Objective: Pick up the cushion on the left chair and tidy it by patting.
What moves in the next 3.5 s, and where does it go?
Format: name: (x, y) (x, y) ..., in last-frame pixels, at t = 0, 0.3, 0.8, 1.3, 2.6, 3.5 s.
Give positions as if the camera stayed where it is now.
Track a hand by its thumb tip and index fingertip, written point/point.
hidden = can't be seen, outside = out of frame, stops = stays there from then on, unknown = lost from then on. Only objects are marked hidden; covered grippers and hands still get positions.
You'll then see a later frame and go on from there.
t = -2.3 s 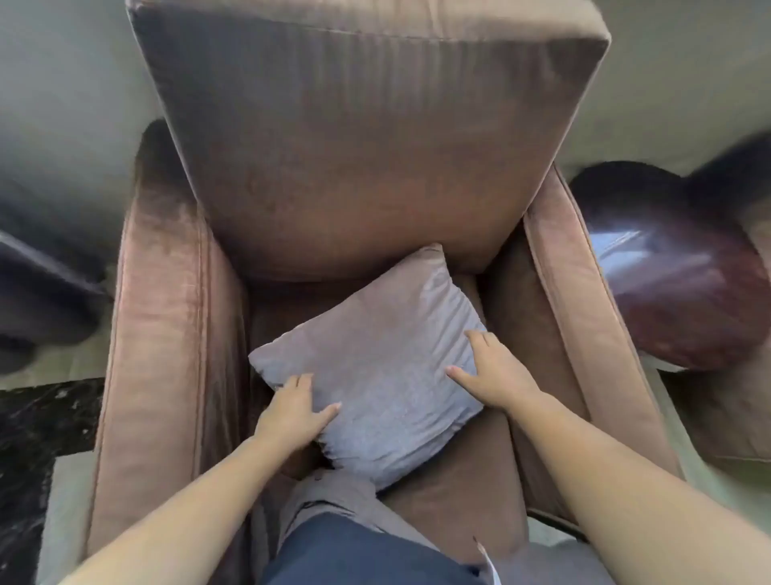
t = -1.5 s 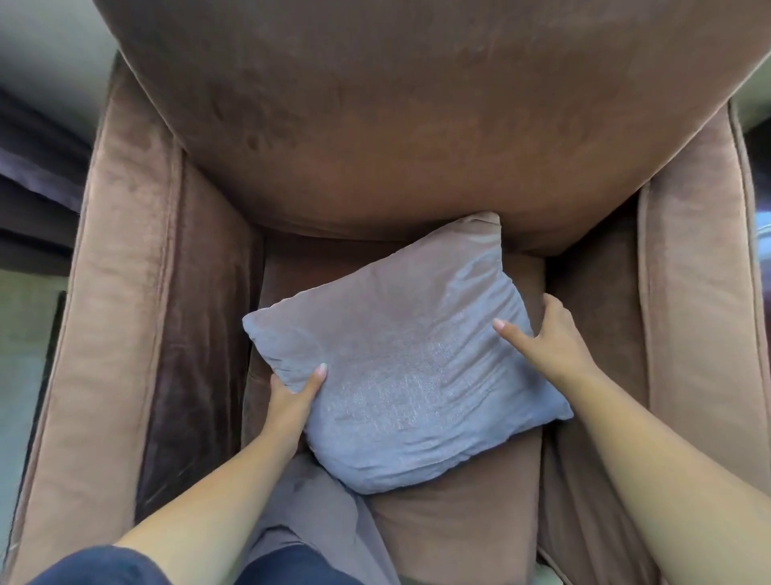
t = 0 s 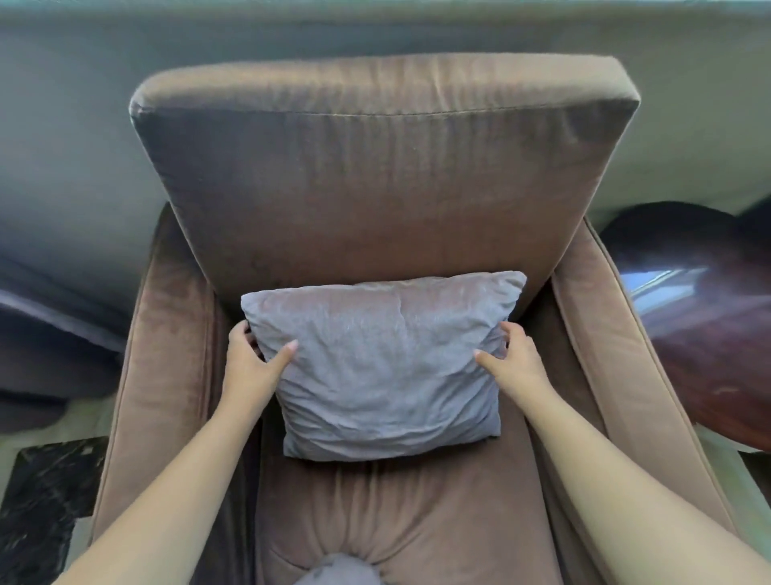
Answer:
wrinkled grey cushion: (388, 365) (389, 366) (386, 368) (386, 362) (383, 352) (415, 345)
left hand: (301, 341)/(256, 320) (331, 323)/(306, 286) (299, 318)/(278, 303) (376, 324)/(362, 285) (311, 275)/(301, 290) (484, 295)/(469, 270)
right hand: (472, 350)/(499, 323) (440, 320)/(447, 272) (469, 299)/(480, 287) (383, 329)/(386, 284) (471, 269)/(476, 279) (485, 439)/(478, 437)

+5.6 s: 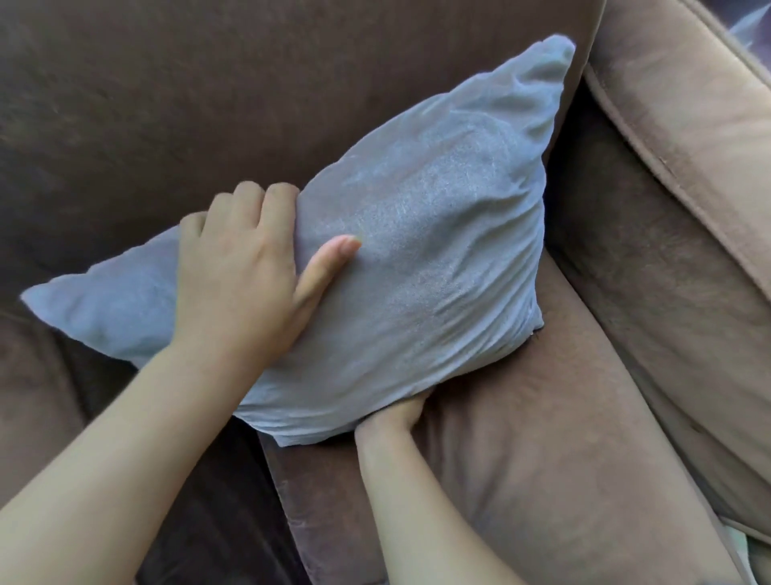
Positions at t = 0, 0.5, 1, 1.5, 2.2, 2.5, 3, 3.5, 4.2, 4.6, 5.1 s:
wrinkled grey cushion: (349, 283) (346, 301) (345, 321) (387, 293) (348, 322) (329, 339) (327, 345) (345, 332) (322, 376) (325, 385) (336, 398)
left hand: (353, 230)/(285, 213) (346, 224)/(267, 228) (481, 190)/(401, 124) (534, 69)/(455, 95) (152, 335)/(118, 282) (103, 330)/(90, 312) (66, 347)/(47, 331) (51, 326)/(63, 330) outside outside outside

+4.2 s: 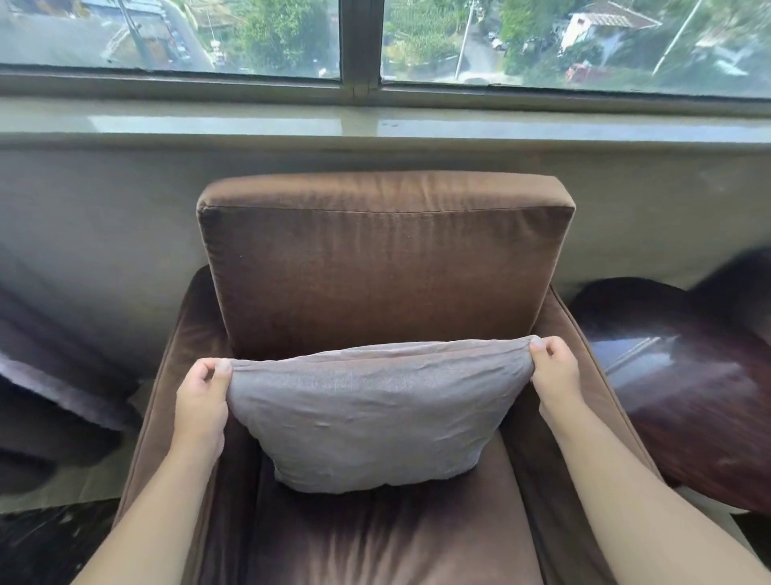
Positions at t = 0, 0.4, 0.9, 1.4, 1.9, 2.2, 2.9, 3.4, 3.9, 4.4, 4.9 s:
left hand: (227, 361)/(236, 366) (222, 357)/(230, 366) (221, 374)/(230, 381) (231, 370)/(240, 376) (246, 361)/(253, 370) (259, 342)/(263, 351) (280, 476)/(280, 463) (289, 514)/(289, 503) (285, 551)/(290, 545) (284, 544)/(287, 539) (337, 398)/(331, 404)
right hand: (535, 339)/(530, 355) (542, 333)/(536, 349) (552, 364)/(547, 382) (555, 341)/(552, 356) (527, 340)/(525, 353) (516, 330)/(513, 340) (345, 357)/(343, 344) (271, 345)/(280, 337) (275, 328)/(277, 329) (280, 335)/(284, 332) (418, 352)/(424, 332)

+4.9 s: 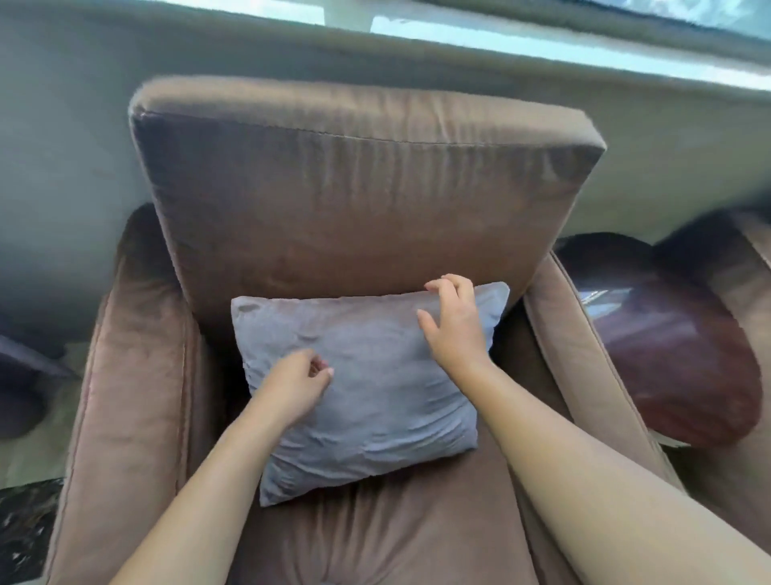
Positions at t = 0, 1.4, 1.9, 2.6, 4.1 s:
wrinkled grey cushion: (367, 384) (402, 376) (398, 379) (384, 379) (379, 407)
left hand: (330, 367)/(323, 373) (501, 278)/(492, 280) (497, 276)/(490, 279) (394, 387)/(390, 335) (380, 495)/(365, 433)
right hand: (423, 314)/(428, 291) (471, 453)/(478, 461) (471, 473)/(475, 480) (401, 392)/(411, 336) (420, 490)/(436, 440)

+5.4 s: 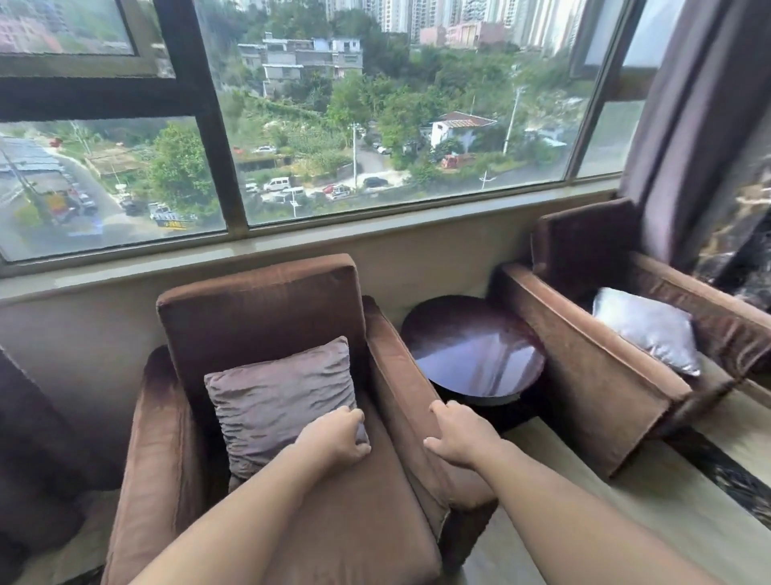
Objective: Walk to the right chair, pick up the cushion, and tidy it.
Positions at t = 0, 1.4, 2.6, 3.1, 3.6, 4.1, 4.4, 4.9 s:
shiny silver-grey cushion: (648, 328) (648, 328) (648, 328) (648, 327) (660, 329) (659, 333) (661, 329) (638, 281)
left hand: (369, 443)/(357, 426) outside (701, 307)/(687, 314) (640, 325)/(622, 346) (641, 324)/(629, 333) (635, 325)/(613, 338) (633, 316)/(623, 331) (624, 284)/(609, 283)
right hand: (424, 438)/(435, 412) outside (708, 298)/(700, 295) (646, 301)/(638, 301) (664, 309)/(657, 315) (667, 312)/(657, 317) (661, 305)/(648, 311) (654, 274)/(638, 276)

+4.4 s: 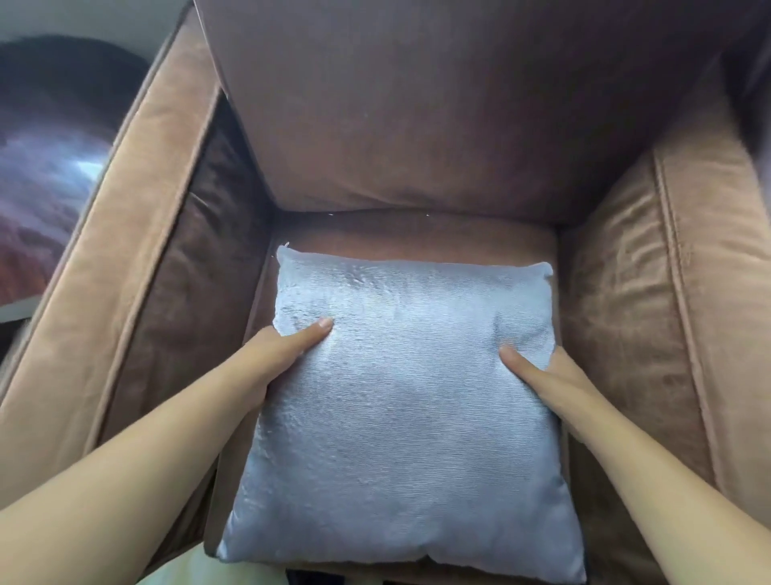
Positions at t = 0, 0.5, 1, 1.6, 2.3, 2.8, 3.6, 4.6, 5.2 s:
shiny silver-grey cushion: (410, 404) (437, 224) (436, 211) (435, 204) (418, 180) (413, 175) (410, 191) (397, 171) (386, 157)
left hand: (337, 323)/(326, 336) (337, 200)/(329, 172) (360, 178)/(317, 166) (357, 182)/(312, 181) (348, 27)/outside (424, 140)/(400, 108) (379, 145)/(334, 108) (365, 102)/(321, 88) (372, 94)/(327, 78)
right hand: (500, 346)/(508, 331) (550, 230)/(566, 211) (512, 211)/(567, 190) (506, 206)/(561, 202) (471, 98)/(525, 15) (421, 152)/(444, 85) (486, 185)/(515, 135) (540, 156)/(572, 110) (387, 142)/(401, 86)

